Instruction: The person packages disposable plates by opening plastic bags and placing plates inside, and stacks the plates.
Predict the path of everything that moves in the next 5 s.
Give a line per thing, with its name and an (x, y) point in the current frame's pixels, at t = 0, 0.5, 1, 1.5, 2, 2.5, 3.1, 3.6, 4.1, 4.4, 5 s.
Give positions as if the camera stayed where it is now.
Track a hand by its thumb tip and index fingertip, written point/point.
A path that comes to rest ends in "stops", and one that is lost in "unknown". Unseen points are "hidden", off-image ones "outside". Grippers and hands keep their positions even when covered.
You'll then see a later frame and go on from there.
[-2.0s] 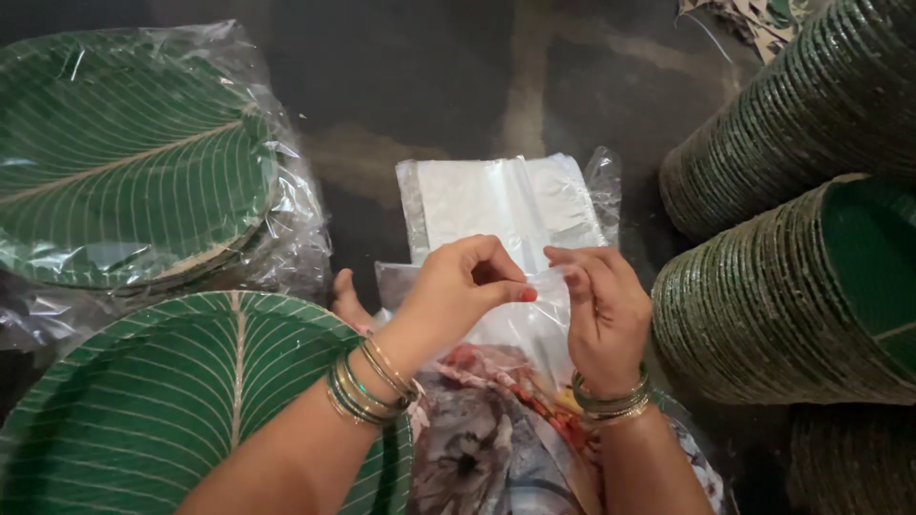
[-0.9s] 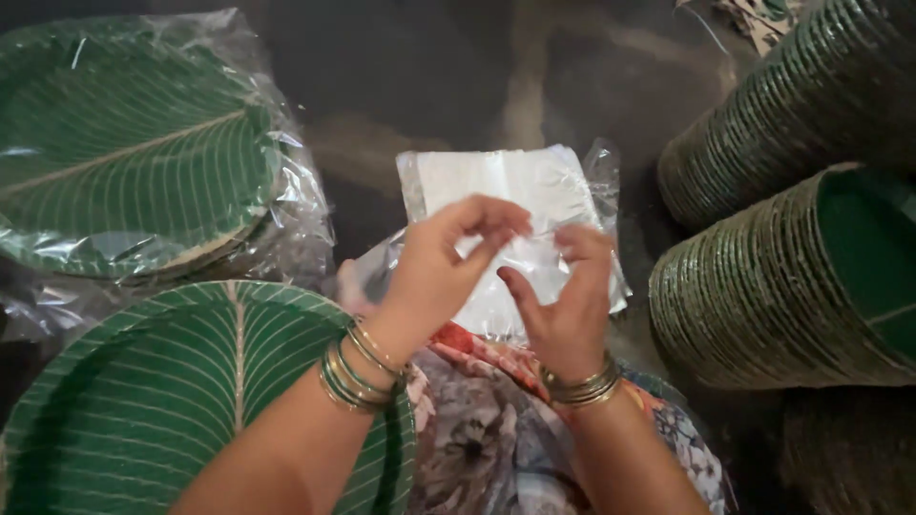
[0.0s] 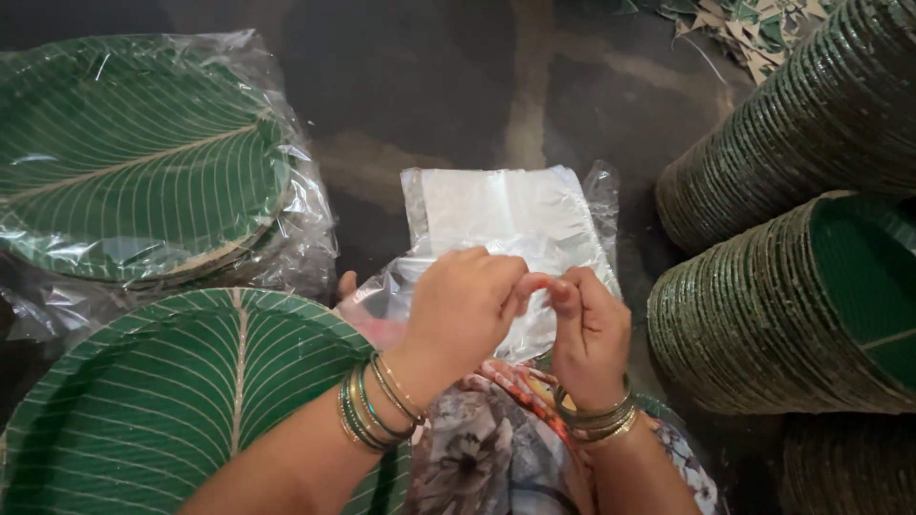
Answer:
clear plastic bag: (494, 358) (498, 358) (517, 359) (525, 362) (526, 364) (520, 352) (520, 324) (561, 314) (484, 136) (274, 104) (320, 324)
stack of green leaf-pattern plates: (215, 426) (215, 426) (215, 426) (215, 426) (215, 426) (215, 426) (215, 426) (215, 426) (215, 426) (215, 426) (256, 493)
left hand: (538, 284)/(510, 289) (549, 289)/(529, 304) (546, 292)/(540, 290) (540, 281)/(532, 286) (538, 289)/(521, 288) (523, 268)/(492, 266) (470, 233)/(471, 188) (461, 241)/(499, 228) (312, 69)/(317, 24) (56, 219)/(109, 153) (119, 458)/(160, 377)
right hand: (558, 283)/(554, 299) (573, 277)/(560, 302) (586, 258)/(582, 272) (560, 277)/(565, 278) (568, 263)/(584, 256) (557, 281)/(577, 257) (604, 270)/(593, 216) (717, 248)/(711, 220) (601, 248)/(615, 191) (412, 248)/(378, 208) (490, 458)/(470, 439)

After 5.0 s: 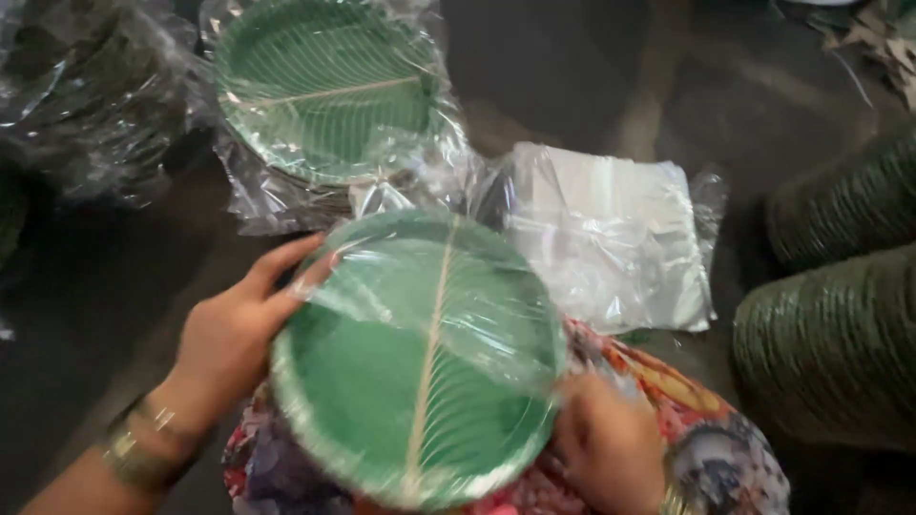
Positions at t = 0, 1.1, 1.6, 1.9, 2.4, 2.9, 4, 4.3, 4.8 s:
clear plastic bag: (429, 265) (371, 115) (367, 93) (353, 97) (364, 144) stops
stack of green leaf-pattern plates: (418, 358) (351, 104) (348, 88) (338, 97) hidden hidden (381, 147) stops
stack of green leaf-pattern plates: hidden hidden hidden hidden outside outside (630, 318) (593, 298) (573, 328)
green leaf-pattern plate: hidden hidden hidden hidden hidden hidden (771, 360) outside outside
left hand: (294, 316)/(338, 260) (338, 183)/(336, 180) (381, 94)/(358, 46) (380, 96)/(356, 56) (553, 287)/(567, 243) (543, 323)/(555, 314) (569, 337)/(589, 249) (524, 284)/(539, 223) (514, 301)/(535, 251)

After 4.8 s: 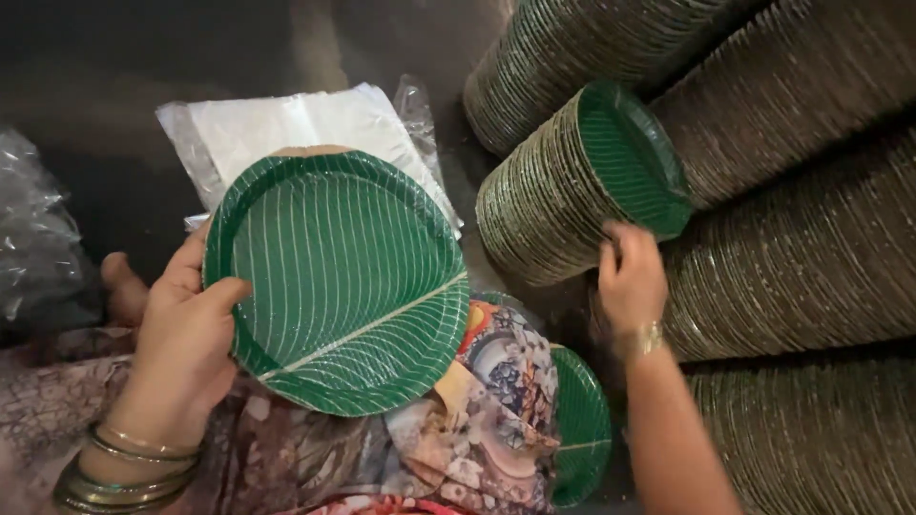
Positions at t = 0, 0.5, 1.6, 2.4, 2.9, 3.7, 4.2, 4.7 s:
stack of green leaf-pattern plates: (338, 279) (333, 292) (455, 308) (496, 356) (492, 350) (502, 307) (113, 409) outside
left hand: (251, 287)/(248, 215) (243, 296)/(235, 222) (346, 410)/(397, 295) (431, 491)/(450, 362) (433, 493)/(444, 358) (482, 477)/(469, 363) outside (178, 175)/(155, 102)
right hand: (605, 244)/(608, 229) (598, 190)/(613, 169) (461, 430)/(441, 401) (530, 354)/(580, 362) (535, 336)/(566, 324) (521, 303)/(525, 308) (548, 263)/(571, 251) (349, 167)/(368, 142)

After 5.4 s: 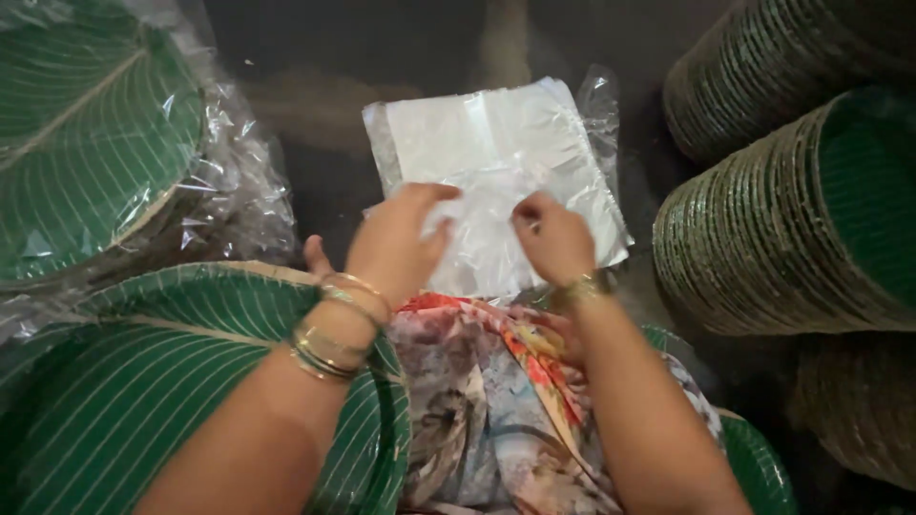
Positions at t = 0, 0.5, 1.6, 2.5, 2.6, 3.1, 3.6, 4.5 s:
clear plastic bag: (484, 236) (505, 349) (505, 393) (494, 387) (483, 401) (523, 292) (664, 315) (272, 223)
left hand: (449, 224)/(453, 195) (412, 190)/(437, 159) (537, 265)/(517, 278) (506, 259)/(482, 255) (503, 251)/(491, 242) (392, 197)/(400, 163) (563, 245)/(600, 211) (75, 171)/(107, 160)
right hand: (513, 218)/(519, 214) (589, 228)/(592, 214) (570, 251)/(555, 273) (556, 262)/(579, 222) (545, 266)/(556, 241) (664, 236)/(652, 179) (658, 251)/(662, 158) (468, 227)/(423, 140)

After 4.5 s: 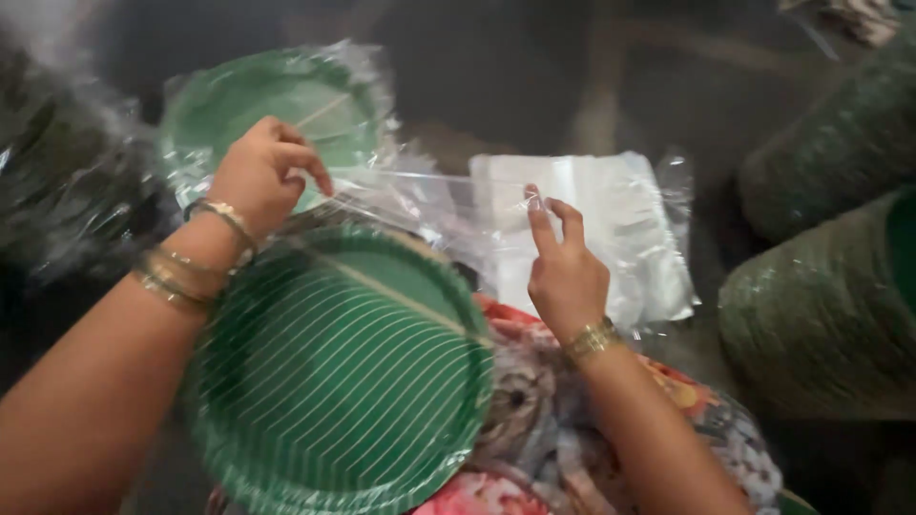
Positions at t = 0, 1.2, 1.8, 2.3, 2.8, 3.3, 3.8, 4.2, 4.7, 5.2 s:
clear plastic bag: (437, 222) (423, 364) (504, 407) (312, 153) (350, 162) stops
stack of green leaf-pattern plates: (341, 372) (430, 391) (506, 400) (312, 147) (345, 161) stops
green leaf-pattern plate: (782, 497) (782, 497) (782, 497) (750, 440) (722, 392) (565, 391) (559, 390) (520, 376) hidden hidden
stack of green leaf-pattern plates: hidden hidden hidden hidden hidden (890, 287) (878, 286) (633, 383) (658, 441) outside
left hand: (299, 182)/(320, 178) (322, 489)/(363, 436) (413, 388)/(417, 360) (322, 213)/(330, 200) (480, 320)/(501, 309) (479, 351)/(497, 310) (471, 352)/(485, 302) (501, 348)/(526, 301) (577, 481)/(641, 387) outside/(686, 487)
right hand: (550, 257)/(531, 188) (599, 458)/(573, 417) outside (716, 426)/(711, 406) (756, 500)/(755, 454) (822, 320)/(860, 294) (839, 307)/(860, 280) (640, 510)/(651, 482) (713, 499)/(761, 481) outside

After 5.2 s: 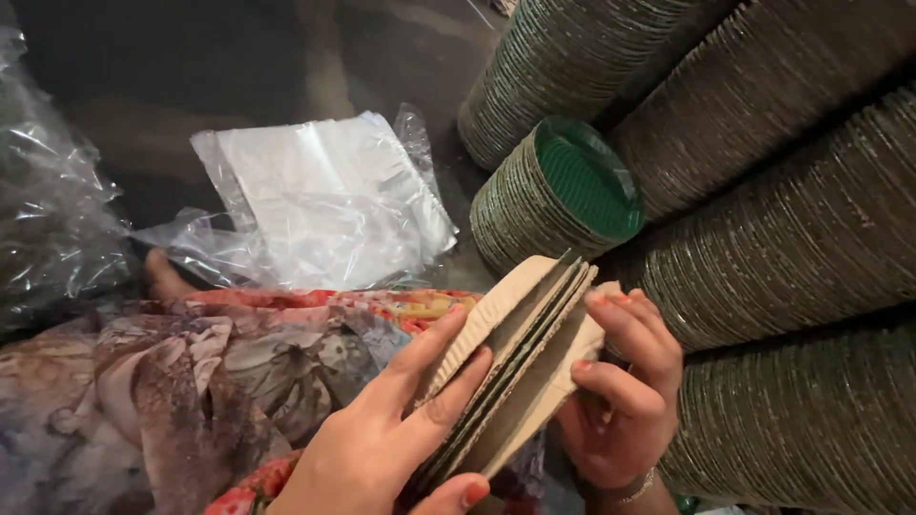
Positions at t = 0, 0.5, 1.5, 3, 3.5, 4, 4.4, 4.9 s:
stack of green leaf-pattern plates: (512, 372) (523, 376) (508, 361) (342, 306) (145, 385) (51, 440) stops
clear plastic bag: (279, 246) (279, 246) (279, 246) (279, 246) (279, 246) (279, 246) (335, 153) (388, 99)
left hand: (488, 481)/(492, 358) (487, 505)/(484, 369) (464, 486)/(459, 345) (208, 340)/(161, 248) outside outside (319, 129)/(322, 117) (307, 133)/(234, 110)
right hand: (539, 367)/(587, 360) (558, 360)/(587, 321) (567, 341)/(577, 332) unknown

